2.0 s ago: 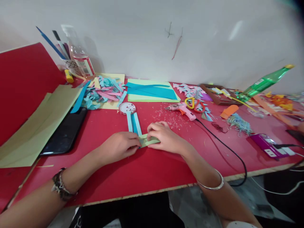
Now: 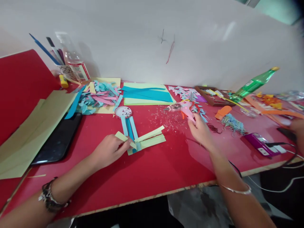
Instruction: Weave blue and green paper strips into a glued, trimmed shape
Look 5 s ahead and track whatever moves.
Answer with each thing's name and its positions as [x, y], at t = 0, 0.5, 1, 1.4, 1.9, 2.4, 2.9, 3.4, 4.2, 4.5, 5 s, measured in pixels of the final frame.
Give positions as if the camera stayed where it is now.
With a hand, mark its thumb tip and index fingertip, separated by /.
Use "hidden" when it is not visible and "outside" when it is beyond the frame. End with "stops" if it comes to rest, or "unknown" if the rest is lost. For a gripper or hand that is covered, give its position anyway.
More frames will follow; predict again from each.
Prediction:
pink hot glue gun: [184, 107] [162, 133] [161, 134] [165, 133] [170, 133] [176, 132] [182, 132] [188, 131] [186, 117] [185, 120] [185, 120]
left hand: [131, 140]/[129, 150] [130, 140]/[129, 149] [130, 140]/[131, 147] [130, 140]/[130, 149] [131, 139]/[131, 148] [131, 139]/[131, 148] [131, 139]/[130, 149] [130, 139]/[130, 148] [135, 146]/[134, 146] [133, 152]/[136, 151] [133, 153]/[138, 151]
right hand: [188, 119]/[188, 117] [166, 148]/[173, 137] [169, 146]/[172, 137] [174, 145]/[177, 137] [178, 144]/[181, 136] [185, 142]/[188, 136] [190, 142]/[192, 136] [196, 142]/[200, 136] [179, 115]/[178, 109] [182, 130]/[169, 124] [144, 167]/[142, 148]

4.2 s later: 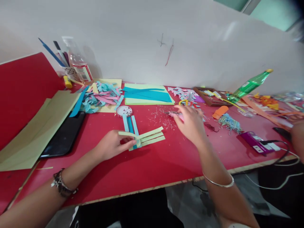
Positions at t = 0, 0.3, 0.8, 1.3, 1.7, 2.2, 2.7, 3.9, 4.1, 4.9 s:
left hand: [135, 142]/[135, 144] [134, 148]/[136, 148] [133, 150]/[138, 148] [133, 150]/[137, 149] [133, 150]/[136, 149] [133, 149]/[137, 149] [134, 150]/[137, 149] [134, 151]/[139, 149] [134, 151]/[138, 148] [132, 141]/[132, 138]
right hand: [176, 115]/[176, 109] [178, 127]/[167, 122] [144, 162]/[142, 145] [149, 156]/[149, 142] [155, 153]/[154, 143] [158, 151]/[155, 142] [163, 145]/[158, 142] [148, 156]/[143, 146] [145, 156]/[141, 146] [154, 137]/[148, 131]

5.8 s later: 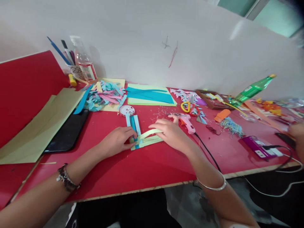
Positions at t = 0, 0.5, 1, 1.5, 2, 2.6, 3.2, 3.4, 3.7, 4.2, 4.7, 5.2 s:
pink hot glue gun: [186, 120] [186, 120] [186, 120] [186, 119] [186, 119] [167, 128] [162, 131] [163, 131] [167, 131] [171, 131] [164, 131] [166, 130]
left hand: [137, 143]/[135, 140] [136, 142]/[136, 139] [137, 142]/[142, 134] [137, 143]/[135, 144] [135, 136]/[137, 137] [135, 135]/[133, 141] stops
right hand: [156, 131]/[150, 131] [151, 133]/[153, 135] [154, 132]/[159, 135] [169, 116]/[168, 120] [187, 124]/[186, 124] [166, 141]/[173, 130] [165, 144]/[167, 133] [167, 144]/[169, 134] [171, 143]/[173, 134] [175, 143]/[176, 134] [169, 142]/[169, 134] [172, 141]/[171, 133]

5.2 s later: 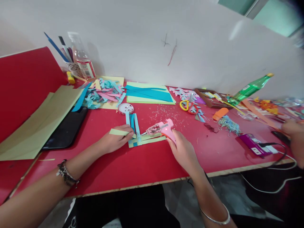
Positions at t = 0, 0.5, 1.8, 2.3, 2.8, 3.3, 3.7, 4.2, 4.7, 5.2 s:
pink hot glue gun: [164, 127] [172, 128] [180, 128] [182, 128] [186, 128] [195, 123] [192, 125] [194, 127] stops
left hand: [134, 133]/[132, 139] [134, 132]/[131, 139] [134, 132]/[131, 139] [134, 132]/[131, 139] [134, 132]/[130, 139] [134, 132]/[131, 139] [136, 141]/[134, 139] [134, 141]/[136, 140] stops
right hand: [170, 139]/[169, 131] [177, 139]/[177, 131] [181, 140]/[184, 130] [185, 140]/[187, 131] [190, 140]/[192, 132] [193, 134]/[199, 127] [187, 119]/[186, 116] [155, 124]/[148, 129] [148, 136]/[141, 139] [149, 135]/[144, 138]

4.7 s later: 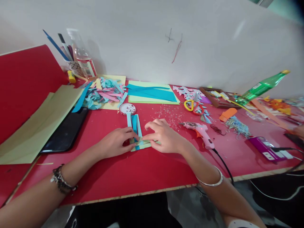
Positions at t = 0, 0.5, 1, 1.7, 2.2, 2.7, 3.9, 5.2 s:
left hand: [135, 144]/[139, 142] [135, 143]/[138, 142] [135, 143]/[138, 142] [136, 143]/[138, 142] [136, 143]/[138, 141] [136, 143]/[138, 141] [140, 150]/[146, 145] [140, 151]/[146, 146]
right hand: [150, 139]/[143, 142] [151, 138]/[146, 140] [158, 136]/[152, 139] [164, 132]/[158, 137] [166, 131]/[160, 137] [164, 131]/[159, 135] [157, 136]/[151, 138] [153, 136]/[151, 138]

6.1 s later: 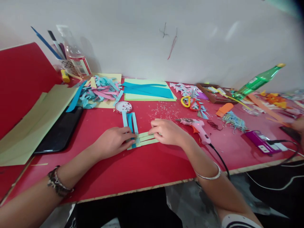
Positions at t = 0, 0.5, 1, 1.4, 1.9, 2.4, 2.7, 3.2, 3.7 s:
woven blue and green paper strips: [136, 134] [136, 134] [136, 134] [136, 133] [136, 133] [136, 136] [133, 141] [131, 143] [126, 149]
left hand: [134, 141]/[136, 137] [133, 139]/[135, 135] [133, 140]/[135, 135] [134, 146]/[133, 131] [133, 145]/[133, 134] [123, 152]/[132, 141] [116, 167]/[126, 148] [117, 148]/[125, 137] [105, 151]/[118, 144]
right hand: [155, 132]/[148, 135] [163, 129]/[160, 134] [166, 129]/[167, 135] [167, 114]/[163, 110] [171, 109]/[171, 112] [146, 130]/[134, 118] [148, 140]/[136, 126] [144, 154]/[131, 140] [136, 138]/[130, 133]

